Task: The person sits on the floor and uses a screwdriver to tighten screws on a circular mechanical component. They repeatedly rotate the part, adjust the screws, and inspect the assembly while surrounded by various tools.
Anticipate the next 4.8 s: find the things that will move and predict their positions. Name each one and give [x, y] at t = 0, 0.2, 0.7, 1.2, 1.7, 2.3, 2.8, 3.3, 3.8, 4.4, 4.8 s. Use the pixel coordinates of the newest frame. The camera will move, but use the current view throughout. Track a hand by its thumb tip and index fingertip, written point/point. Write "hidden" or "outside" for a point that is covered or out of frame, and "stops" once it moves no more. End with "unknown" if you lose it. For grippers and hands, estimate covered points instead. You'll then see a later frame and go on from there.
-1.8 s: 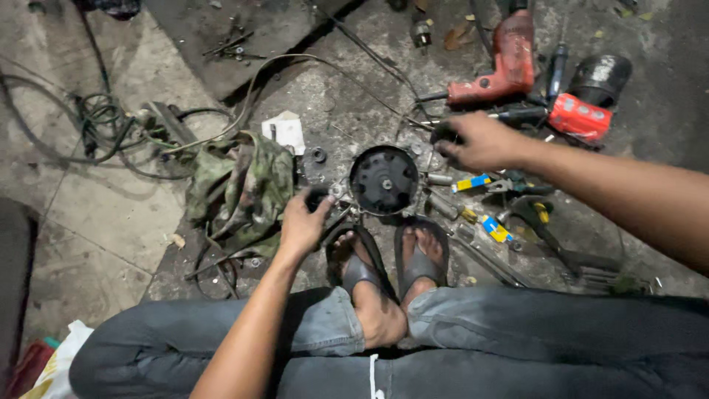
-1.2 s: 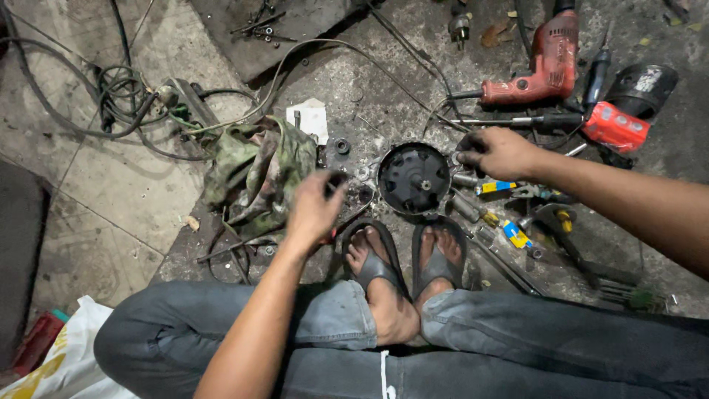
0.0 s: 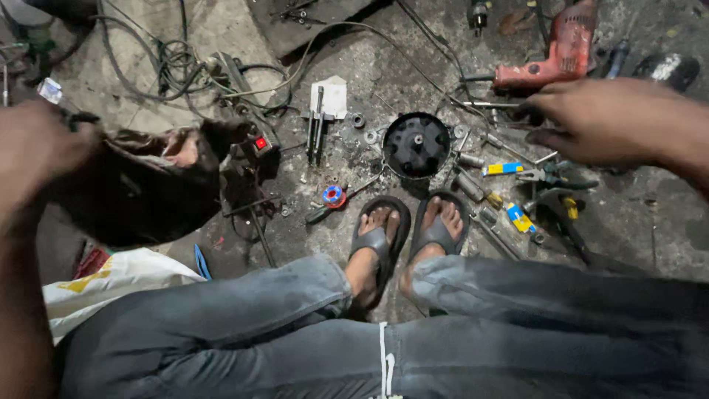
green camouflage cloth: [150, 183] [172, 180] [255, 140] stops
left hand: [95, 125]/[60, 135] [144, 132]/[105, 123] [294, 131]/[303, 83] [276, 144]/[286, 101] [315, 189]/[311, 184] [386, 158]/[381, 119] [400, 180]/[395, 130] [397, 169]/[405, 120] [387, 182]/[400, 153] [388, 179]/[400, 164] [383, 184]/[398, 158]
right hand: [541, 144]/[539, 112] [556, 149]/[552, 104] [576, 214]/[583, 171] [600, 259]/[606, 206] [498, 244]/[503, 201] [478, 167]/[487, 154] [433, 182]/[454, 133] [420, 180]/[460, 145] [446, 158]/[463, 139] [440, 160]/[456, 138] [464, 154]/[483, 133]

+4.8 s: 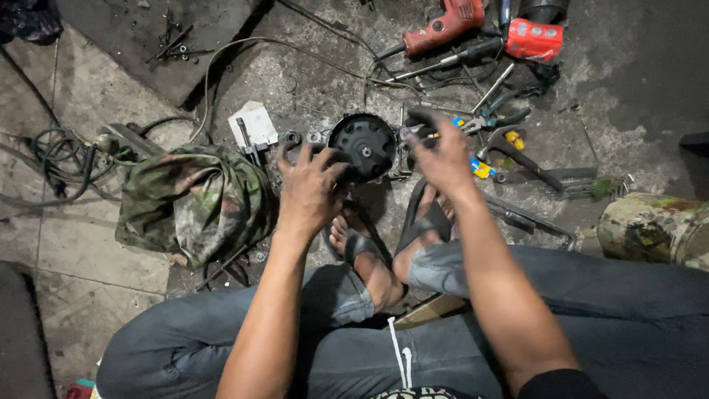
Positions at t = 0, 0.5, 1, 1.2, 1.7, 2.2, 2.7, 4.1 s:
left hand: [343, 196]/[347, 166] [334, 174]/[344, 164] [314, 173]/[298, 131] [351, 193]/[314, 127] [358, 182]/[325, 128] [360, 173]/[326, 146] [346, 157]/[317, 145] [349, 138]/[318, 130]
right hand: [406, 137]/[415, 110] [407, 139]/[413, 116] [400, 154]/[408, 120] [382, 188]/[392, 120] [366, 181]/[384, 118] [368, 162]/[378, 154] [371, 150]/[393, 168] [391, 126]/[375, 142]

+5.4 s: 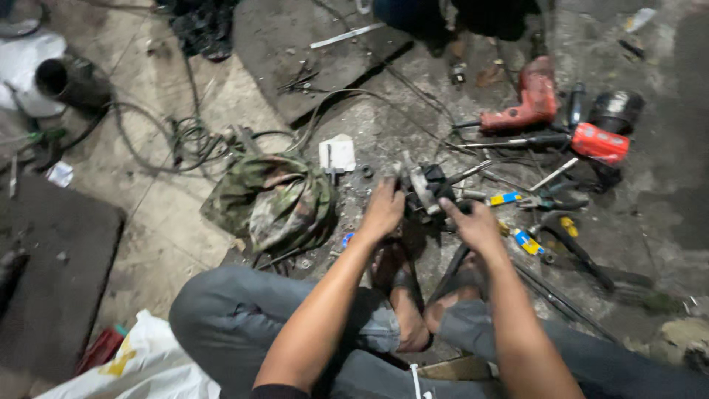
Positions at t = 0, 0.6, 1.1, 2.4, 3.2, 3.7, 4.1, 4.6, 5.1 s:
round black and metal motor assembly with shaft: [422, 193] [438, 186] [406, 190] [441, 192] [429, 193] [432, 192] stops
green camouflage cloth: [271, 203] [271, 203] [271, 203] [271, 203] [271, 203] [271, 203] [275, 192] [208, 191] [213, 208]
left hand: [402, 189]/[396, 175] [425, 194]/[408, 167] [356, 199]/[352, 180] [433, 225]/[423, 188] [393, 219]/[389, 185] [286, 243]/[282, 230] [276, 219]/[264, 207] [192, 221]/[139, 205] [283, 243]/[259, 244]
right hand: [439, 202]/[456, 212] [444, 167]/[464, 147] [357, 186]/[362, 176] [444, 203]/[439, 180] [465, 209]/[439, 177] [468, 205]/[433, 177] [474, 202]/[439, 156] [543, 209]/[515, 153] [502, 259]/[496, 225]

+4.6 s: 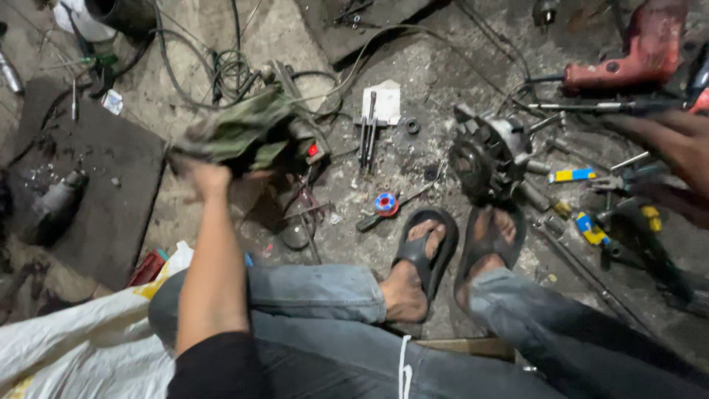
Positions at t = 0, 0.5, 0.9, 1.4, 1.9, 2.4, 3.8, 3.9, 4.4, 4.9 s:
round black and metal motor assembly with shaft: [490, 155] [490, 155] [490, 155] [490, 155] [490, 155] [490, 155] [470, 163] [470, 165] [464, 169] [475, 170]
green camouflage cloth: [241, 133] [250, 152] stops
red-handled pliers: hidden [304, 185] [295, 188] [270, 203] [261, 186] [599, 182] [570, 206] stops
green-handled combination pliers: [626, 182] [626, 182] [626, 182] [626, 182] [626, 182] [626, 182] [626, 182] [626, 182] [626, 182] [690, 187]
left hand: [226, 163]/[175, 141] [314, 197]/[290, 195] [304, 199]/[281, 206] [256, 223]/[247, 222] [252, 209]/[241, 201] [568, 229]/[569, 183] [452, 147]/[434, 143] [453, 144]/[437, 140] [444, 145]/[421, 139] [455, 143]/[440, 141]
right hand: [628, 194]/[606, 119] [559, 246]/[560, 206] [549, 255]/[554, 216] [543, 254]/[544, 211] [547, 260]/[550, 222] [610, 175]/[594, 157] [583, 226]/[593, 185] [600, 232]/[609, 183] [651, 237]/[637, 184] [672, 214]/[687, 207]

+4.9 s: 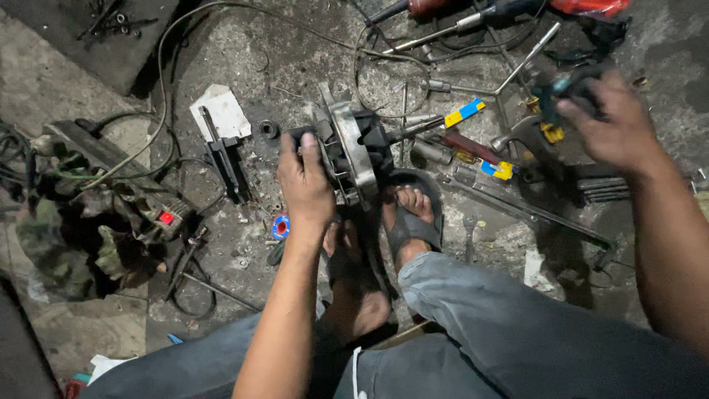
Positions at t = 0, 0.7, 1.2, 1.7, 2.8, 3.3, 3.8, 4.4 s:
green-handled combination pliers: [563, 91] [484, 160] [468, 155] [460, 154] [459, 152] [456, 152] [475, 140] [528, 93]
left hand: [309, 136]/[300, 132] [312, 136]/[291, 129] [310, 132]/[305, 132] [309, 130]/[292, 125] stops
right hand: [560, 109]/[572, 92] [493, 166]/[486, 130] [474, 170]/[459, 127] [464, 170]/[451, 124] [462, 168]/[450, 122] [467, 161]/[448, 124] [484, 152]/[479, 108] [456, 152]/[460, 118]

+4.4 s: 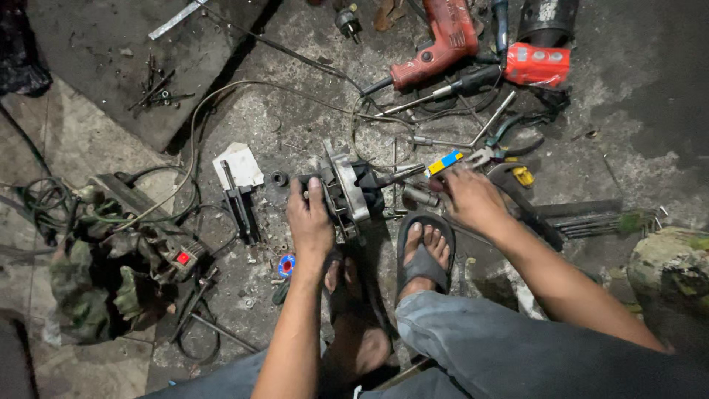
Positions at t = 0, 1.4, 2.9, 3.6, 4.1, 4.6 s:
red-handled pliers: hidden [418, 257] [414, 239] [409, 243] [424, 248] [433, 246]
left hand: [314, 180]/[296, 177] [317, 181]/[304, 178] [316, 178]/[297, 175] [315, 179]/[298, 173] [304, 198]/[304, 181] [318, 214]/[314, 193]
right hand: [445, 199]/[446, 170] [411, 219]/[403, 208] [406, 213]/[400, 202] [406, 214]/[400, 203] [418, 217]/[411, 207] [426, 211]/[415, 199]

